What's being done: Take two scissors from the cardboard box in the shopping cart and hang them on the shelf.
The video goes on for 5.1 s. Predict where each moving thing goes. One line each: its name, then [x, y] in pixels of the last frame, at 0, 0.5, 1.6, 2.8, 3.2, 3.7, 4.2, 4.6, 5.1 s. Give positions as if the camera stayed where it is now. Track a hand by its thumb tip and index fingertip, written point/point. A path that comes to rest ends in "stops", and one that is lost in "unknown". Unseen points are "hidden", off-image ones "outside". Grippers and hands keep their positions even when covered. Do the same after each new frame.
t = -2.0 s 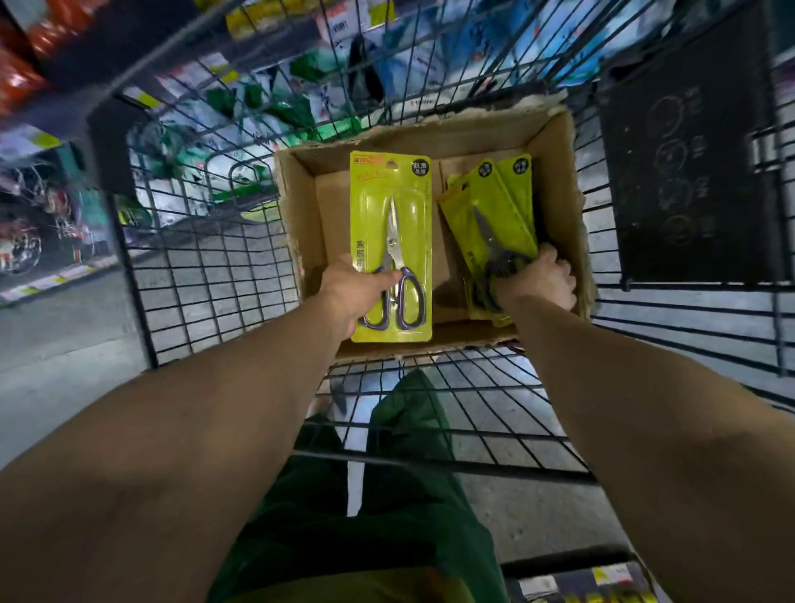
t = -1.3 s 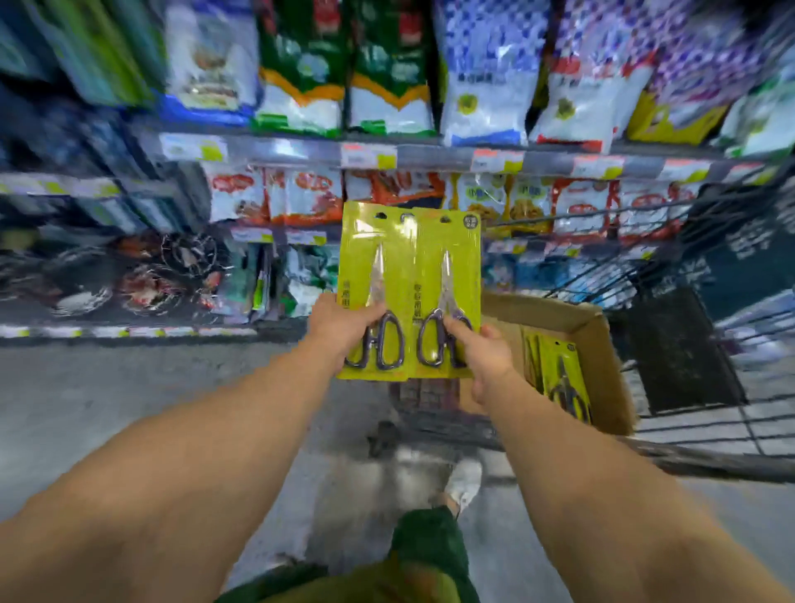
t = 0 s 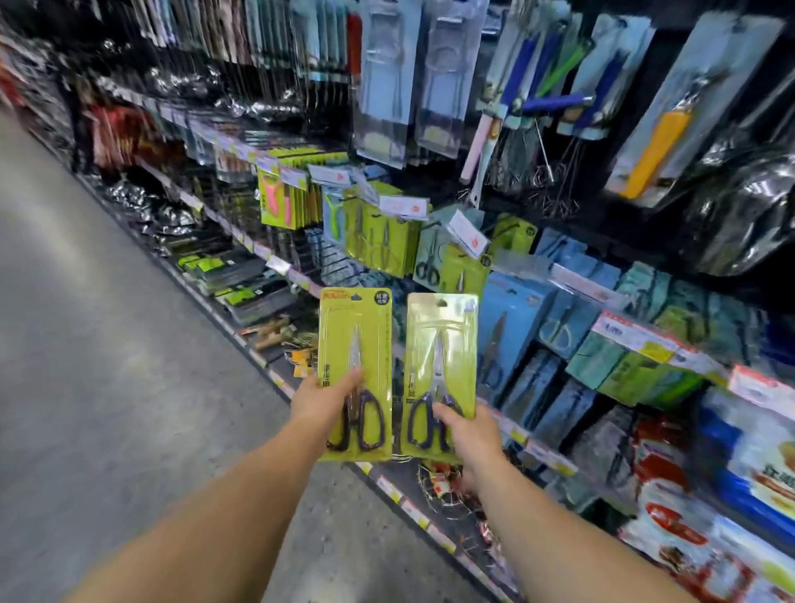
scissors in yellow-green pack: [355, 373] [366, 307] [375, 323] [439, 311] [446, 313] [459, 308] [455, 303] [455, 303] hidden
scissors in yellow-green pack: [439, 377] [425, 330] [454, 316] hidden hidden hidden hidden hidden hidden
left hand: [364, 359]/[322, 369] [370, 287]/[344, 301] [375, 306]/[356, 315] [430, 310]/[421, 312] [436, 310]/[426, 315] [432, 331]/[425, 318] [451, 378]/[458, 349] outside outside
right hand: [435, 397]/[453, 391] [408, 340]/[441, 352] [436, 325]/[463, 351] [432, 335]/[431, 332] [438, 335]/[437, 332] [433, 342]/[467, 340] [478, 411]/[517, 399] outside unknown

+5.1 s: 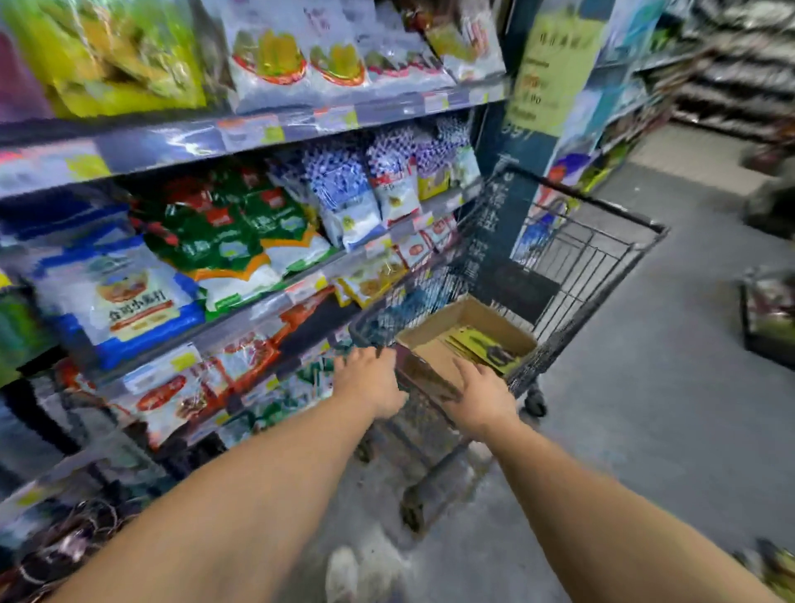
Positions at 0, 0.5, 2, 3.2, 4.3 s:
scissors in yellow-green pack: [483, 349] [483, 349] [483, 340] [451, 350] outside
scissors in yellow-green pack: hidden hidden hidden [479, 328] [117, 471]
left hand: [410, 392]/[389, 352] [437, 318]/[426, 294] [467, 350]/[448, 359] [462, 346]/[439, 360] [62, 587]/outside
right hand: [442, 399]/[453, 358] [481, 323]/[495, 300] [494, 351]/[507, 344] [487, 348]/[491, 345] [131, 524]/[142, 478]

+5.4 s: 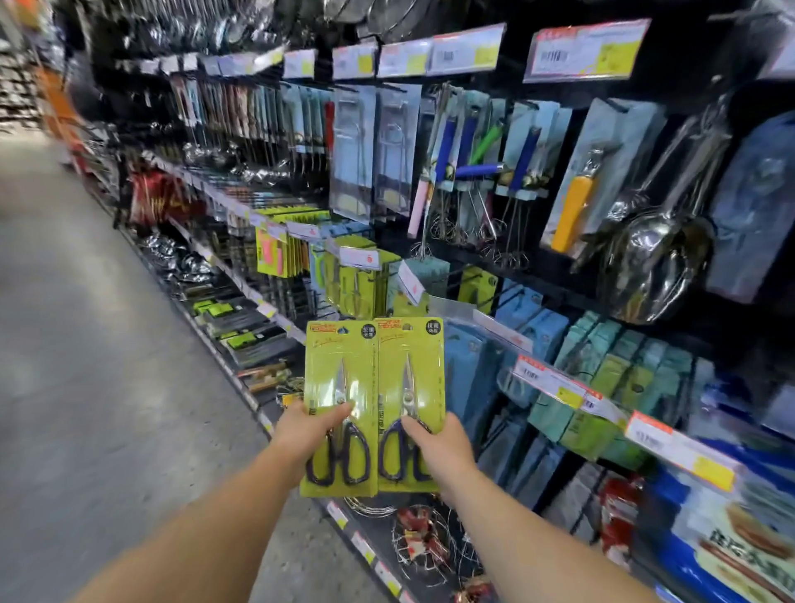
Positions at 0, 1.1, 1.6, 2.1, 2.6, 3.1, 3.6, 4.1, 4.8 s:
scissors in yellow-green pack: [340, 407] [335, 341] [329, 336] [333, 338] [363, 332] [371, 336] [392, 334] [399, 338] hidden
scissors in yellow-green pack: [410, 404] [388, 357] [393, 354] [396, 333] hidden hidden hidden hidden hidden
left hand: [350, 404]/[316, 405] [342, 339]/[338, 355] [340, 334]/[336, 350] [347, 339]/[339, 355] [383, 337]/[373, 348] [391, 348]/[380, 352] [400, 368]/[391, 364] [478, 473]/[487, 417] unknown
right hand: [405, 410]/[437, 406] [375, 357]/[409, 378] [383, 359]/[405, 377] [390, 387]/[406, 407] [378, 374]/[379, 373] [387, 375]/[388, 376] [391, 385]/[414, 384] [480, 482]/[530, 462] unknown

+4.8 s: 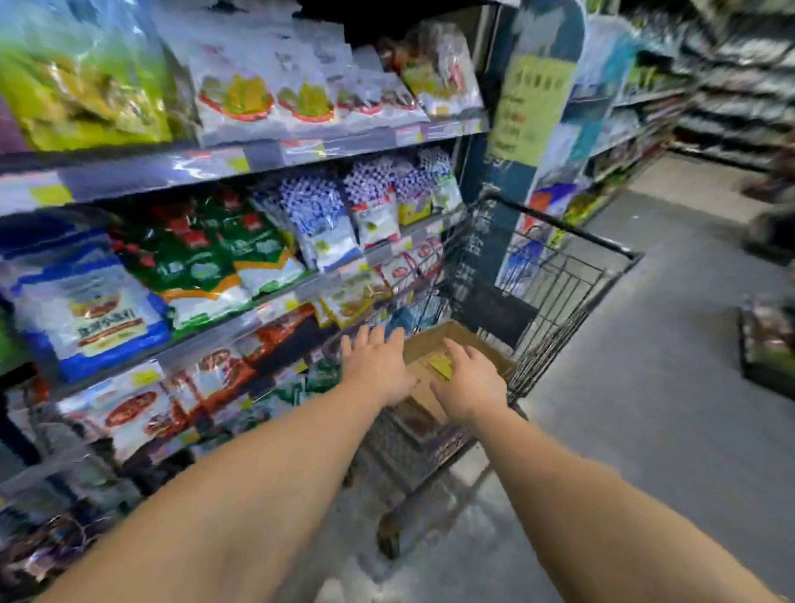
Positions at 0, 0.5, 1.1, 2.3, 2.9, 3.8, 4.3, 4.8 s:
scissors in yellow-green pack: [442, 366] [442, 366] [442, 366] [449, 368] [423, 390] [383, 350] [80, 515] outside
scissors in yellow-green pack: hidden hidden hidden [462, 360] [456, 373] [415, 325] [178, 431] outside
left hand: [422, 369]/[398, 323] [443, 301]/[426, 274] [416, 322]/[394, 306] [453, 369]/[430, 382] [430, 392]/[415, 402] [401, 344]/[380, 364] [129, 511]/[97, 538] outside
right hand: [433, 377]/[446, 335] [487, 309]/[497, 283] [466, 332]/[472, 319] [463, 382]/[460, 386] [465, 390]/[476, 378] [418, 338]/[420, 340] [195, 470]/[202, 428] outside

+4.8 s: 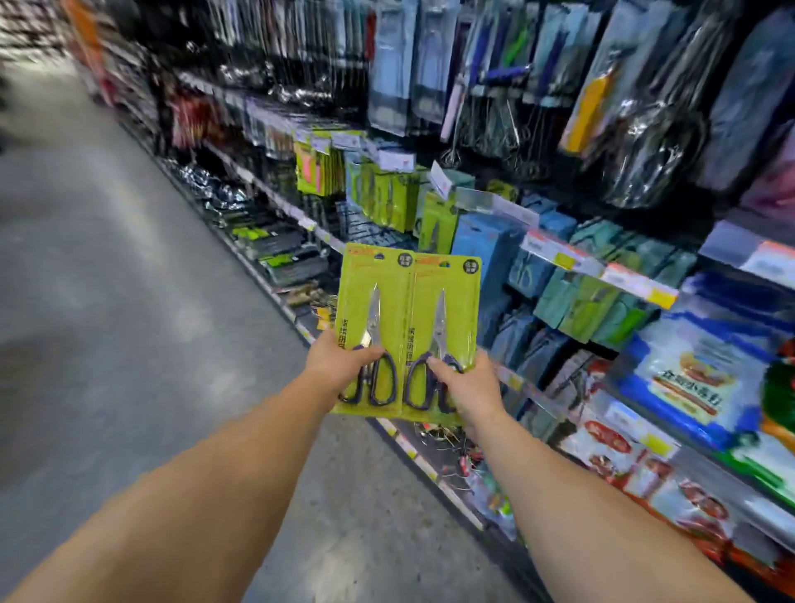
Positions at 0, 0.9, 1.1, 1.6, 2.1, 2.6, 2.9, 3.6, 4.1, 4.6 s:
scissors in yellow-green pack: [373, 331] [382, 257] [377, 243] [385, 234] [383, 237] [379, 235] [380, 237] [412, 237] [418, 238] [430, 241]
scissors in yellow-green pack: [441, 338] [428, 271] [421, 262] [425, 252] [424, 254] [437, 253] [437, 243] hidden hidden hidden
left hand: [388, 348]/[360, 340] [395, 250]/[367, 268] [387, 235]/[365, 254] [390, 232]/[375, 242] [387, 234]/[372, 244] [384, 232]/[370, 244] [381, 232]/[375, 254] [415, 248]/[410, 253] [422, 244]/[416, 256] [425, 257]/[415, 260]
right hand: [427, 357]/[451, 352] [423, 270]/[443, 277] [414, 259]/[435, 271] [413, 252]/[439, 266] [412, 255]/[430, 271] [427, 264]/[437, 279] [427, 276]/[437, 282] [417, 259]/[417, 258] [424, 257]/[423, 256] [426, 268]/[444, 270]

